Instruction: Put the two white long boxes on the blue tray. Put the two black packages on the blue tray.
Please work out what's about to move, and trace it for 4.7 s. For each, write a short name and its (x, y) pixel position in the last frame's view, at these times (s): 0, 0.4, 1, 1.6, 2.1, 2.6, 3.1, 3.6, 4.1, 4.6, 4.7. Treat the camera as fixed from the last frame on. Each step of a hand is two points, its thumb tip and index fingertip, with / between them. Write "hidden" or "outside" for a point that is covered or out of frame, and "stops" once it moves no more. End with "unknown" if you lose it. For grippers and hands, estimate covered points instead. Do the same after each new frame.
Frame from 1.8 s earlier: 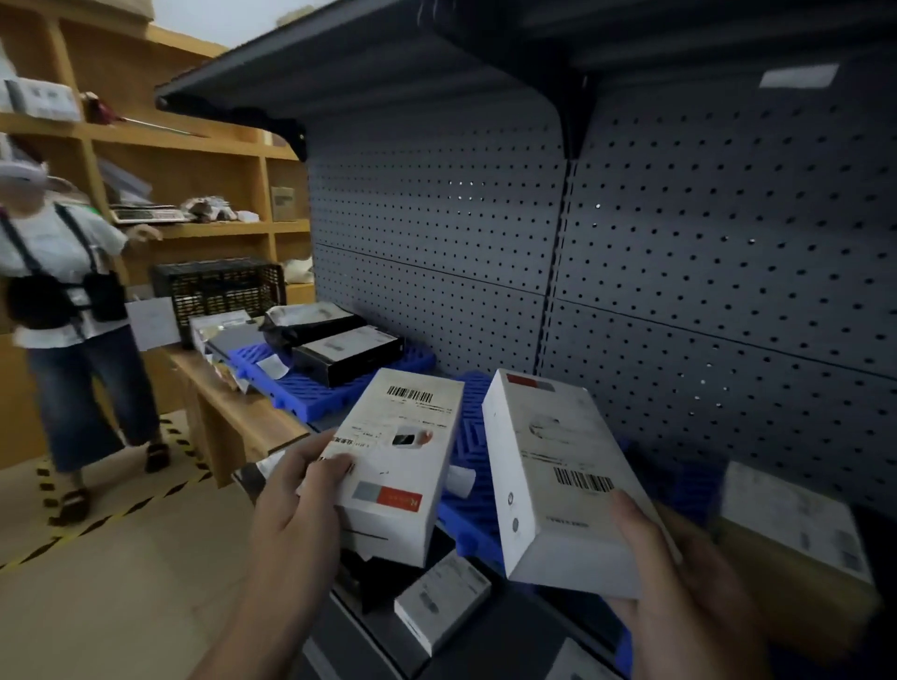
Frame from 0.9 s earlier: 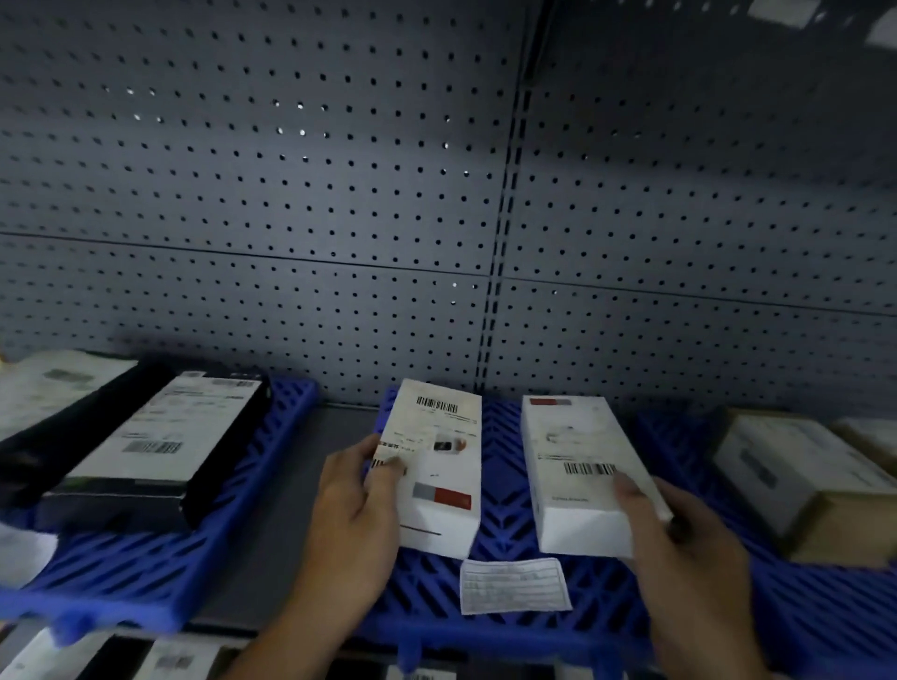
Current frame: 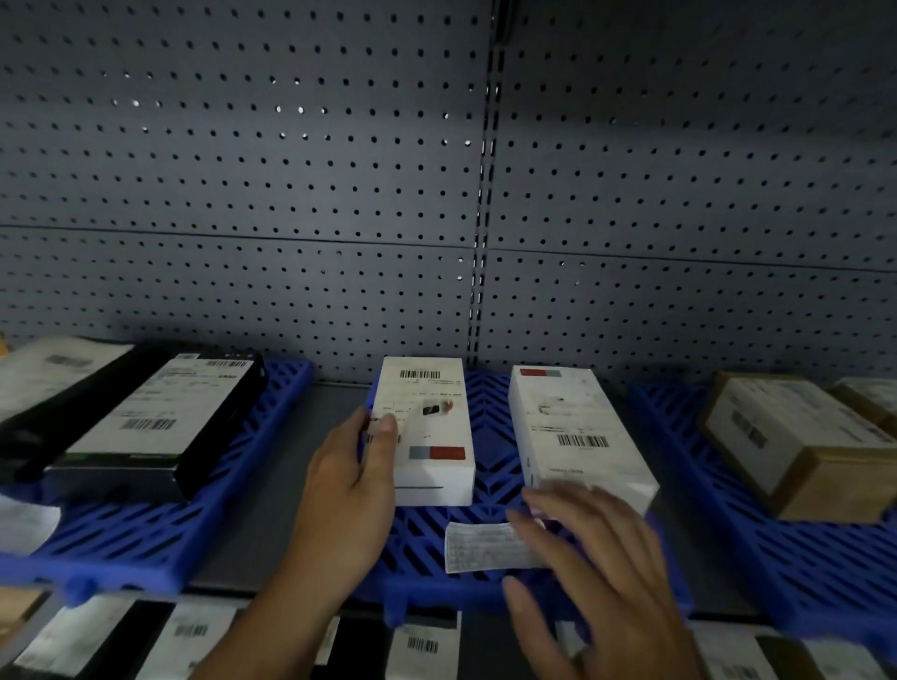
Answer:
long white box with red patch and product picture: (425, 428) (436, 413) stops
black plastic package with white label: (91, 642) (91, 642) (91, 642) (91, 642) (91, 642) (84, 627) (65, 637) outside outside outside outside
black plastic package with white label: (350, 648) (350, 648) (350, 648) (350, 648) (350, 648) (333, 613) (306, 616) (251, 656) outside outside outside
left hand: (382, 416)/(367, 397) (386, 460)/(363, 416) (54, 669)/(74, 595) outside outside/(3, 667) outside/(54, 674) (56, 678)/(30, 673) outside outside outside outside
right hand: (510, 575)/(508, 515) (486, 588)/(490, 525) outside/(204, 614) outside (255, 672)/(315, 632) (274, 658)/(347, 658) (268, 647)/(305, 652) outside outside outside outside

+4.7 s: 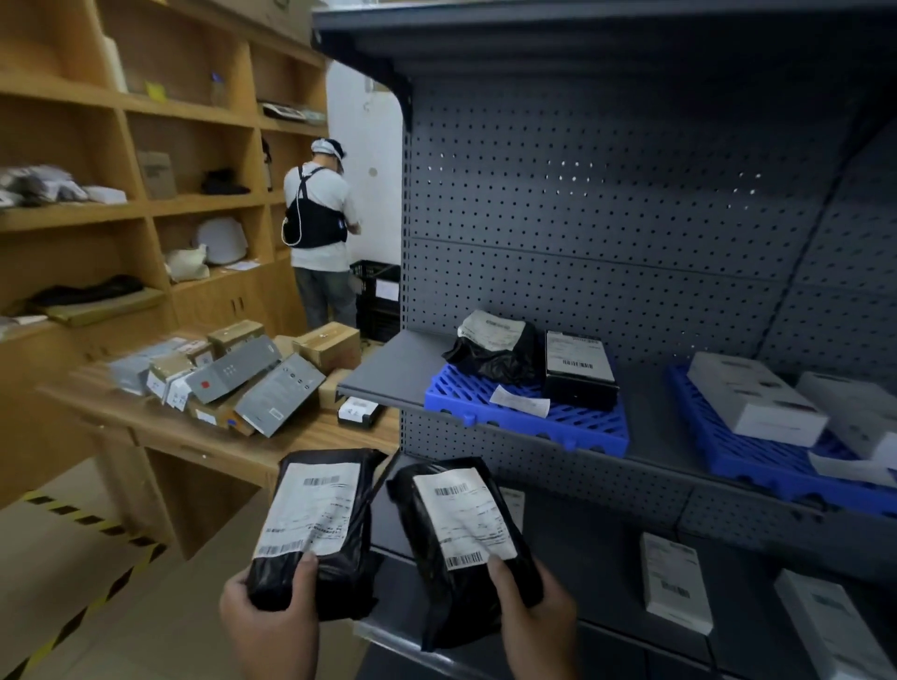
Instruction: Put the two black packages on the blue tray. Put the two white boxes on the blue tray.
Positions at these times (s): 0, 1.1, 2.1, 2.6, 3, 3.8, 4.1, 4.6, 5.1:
black plastic package with white label: (317, 527) (488, 286) (501, 313) (502, 315) (492, 319) stops
black plastic package with white label: (462, 544) (609, 327) (583, 337) (584, 336) (576, 340) stops
left hand: (305, 552)/(267, 570) (475, 280)/(452, 290) (484, 297)/(472, 313) (478, 303)/(471, 319) (477, 311)/(463, 308) (549, 556)/(542, 529) (573, 586)/(562, 557) (535, 562)/(518, 540) (516, 552)/(482, 534)
right hand: (488, 554)/(493, 555) (637, 322)/(627, 344) (618, 331)/(611, 351) (621, 333)/(613, 361) (632, 341)/(629, 351) (668, 587)/(686, 563) (707, 618)/(721, 597) (710, 603)/(725, 589) (681, 588)/(729, 596)

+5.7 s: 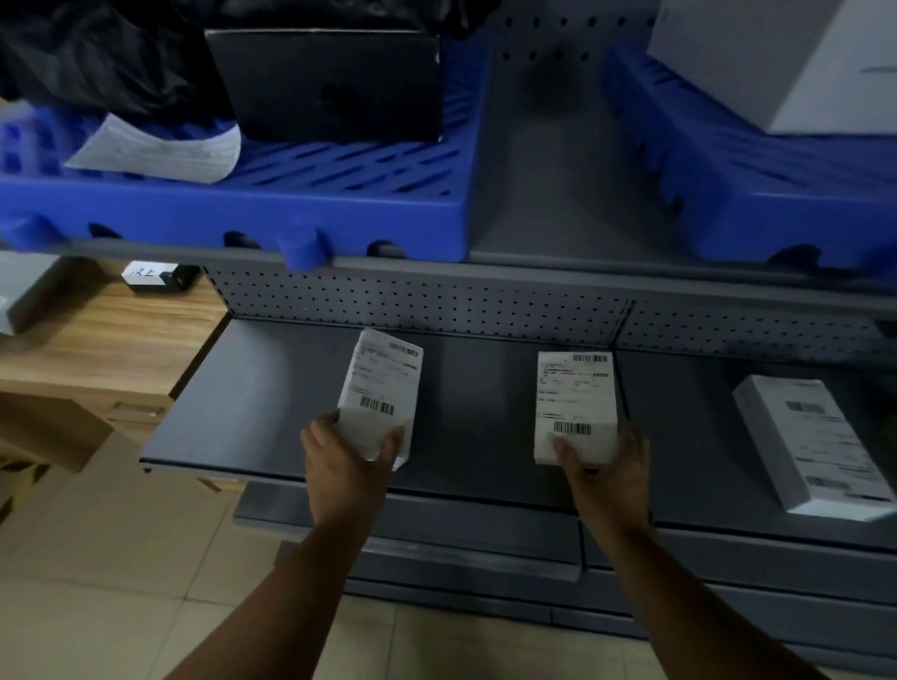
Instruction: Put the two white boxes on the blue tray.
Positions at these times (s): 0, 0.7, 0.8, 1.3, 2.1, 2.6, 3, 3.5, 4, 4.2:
small white box with hang tab: (380, 395) (473, 488) (502, 500) (642, 579) outside outside outside outside outside (729, 2)
small flat white box with label: (576, 407) (696, 496) (736, 520) outside hidden outside outside outside outside outside
left hand: (403, 437)/(342, 418) (468, 528)/(426, 523) (501, 557)/(468, 548) outside unknown
right hand: (555, 441)/(603, 422) (709, 530)/(735, 519) (751, 559)/(776, 543) outside unknown

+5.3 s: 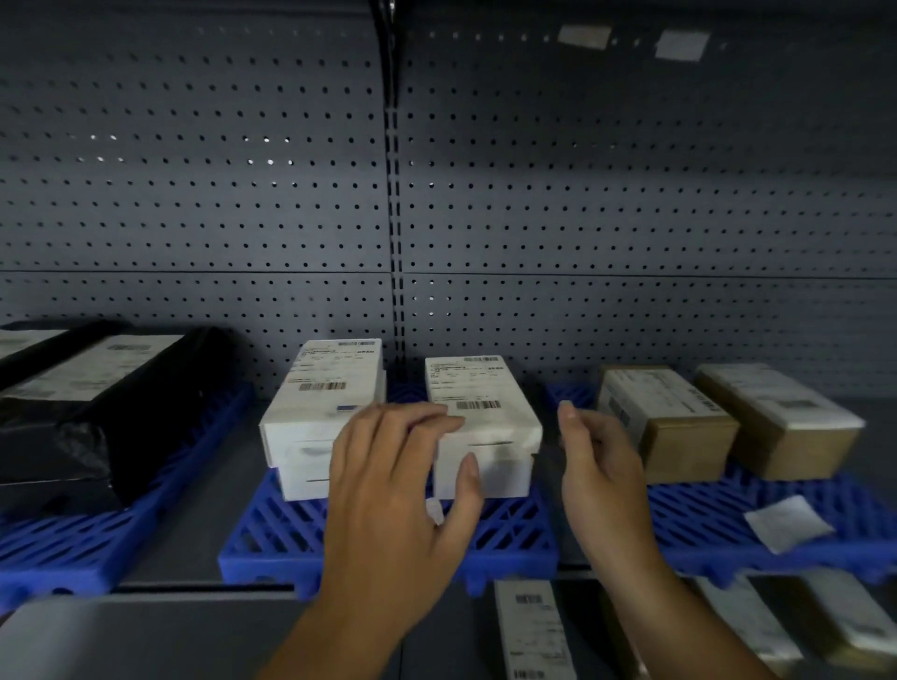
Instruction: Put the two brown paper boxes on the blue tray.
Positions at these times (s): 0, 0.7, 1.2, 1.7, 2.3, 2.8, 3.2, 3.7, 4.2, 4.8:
brown cardboard box with white label: (650, 629) (650, 629) (650, 629) (650, 629) (650, 629) (650, 629) (655, 629) (715, 658) outside outside
brown cardboard box with white label: (743, 620) (743, 620) (743, 620) (743, 620) (743, 620) (743, 620) (742, 617) (789, 637) outside outside
left hand: (472, 464)/(462, 430) outside outside outside outside/(804, 679) (712, 652)/(648, 628) (702, 647)/(631, 631) outside/(706, 667) outside outside
right hand: (571, 410)/(562, 414) outside/(774, 674) outside outside outside (800, 655)/(806, 640) (749, 631)/(751, 631) (800, 658)/(797, 640) outside outside

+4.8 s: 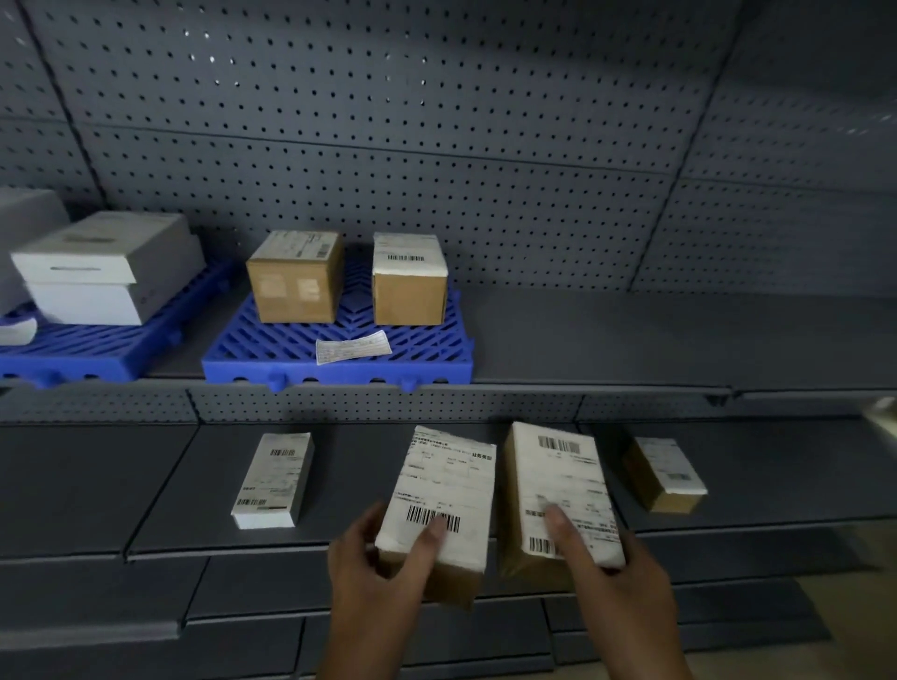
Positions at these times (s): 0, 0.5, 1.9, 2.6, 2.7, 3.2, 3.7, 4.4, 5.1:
brown cardboard box with white label: (439, 512) (346, 301) (281, 204) (285, 205) (284, 205) (280, 200) (280, 201) (301, 212) (301, 212)
brown cardboard box with white label: (559, 502) (550, 340) (397, 213) (401, 213) (401, 214) (405, 216) (411, 215) (419, 220) (419, 220)
left hand: (444, 521)/(397, 496) (320, 287)/(334, 306) (253, 155)/(272, 218) (339, 261)/(213, 178) (334, 261)/(212, 179) (316, 229)/(236, 171) (318, 228)/(239, 176) (351, 198)/(311, 135) (672, 409)/(666, 381)
right hand: (559, 509)/(573, 519) (539, 335)/(562, 374) (380, 170)/(423, 219) (387, 171)/(424, 228) (388, 171)/(424, 229) (391, 175)/(435, 171) (405, 178)/(426, 190) (463, 167)/(478, 184) (756, 400)/(768, 394)

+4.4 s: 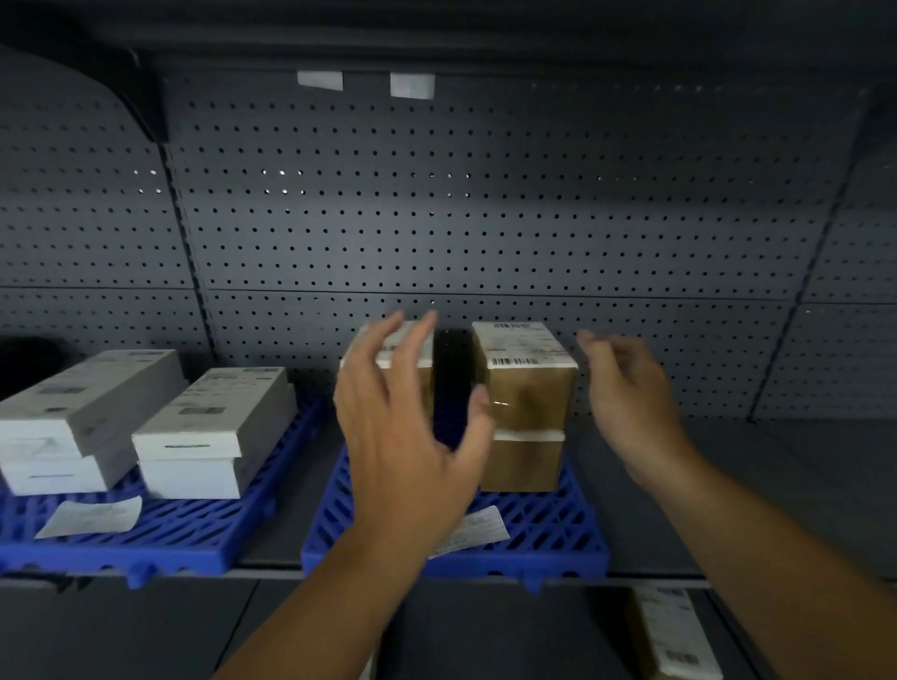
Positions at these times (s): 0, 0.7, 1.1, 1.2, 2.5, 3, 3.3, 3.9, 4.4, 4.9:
brown cardboard box with white label: (671, 634) (671, 634) (671, 634) (671, 634) (702, 632) (719, 679) outside outside outside outside
brown cardboard box with white label: hidden (863, 671) (863, 671) (863, 671) (859, 656) (851, 651) (765, 651) outside outside (64, 447)
left hand: (486, 392)/(445, 329) outside outside outside (743, 670)/(673, 626) outside/(680, 678) outside outside outside outside
right hand: (590, 334)/(595, 339) outside outside outside (848, 671)/(850, 673) (834, 653)/(841, 664) (754, 653)/(756, 662) outside outside (56, 417)/(120, 457)

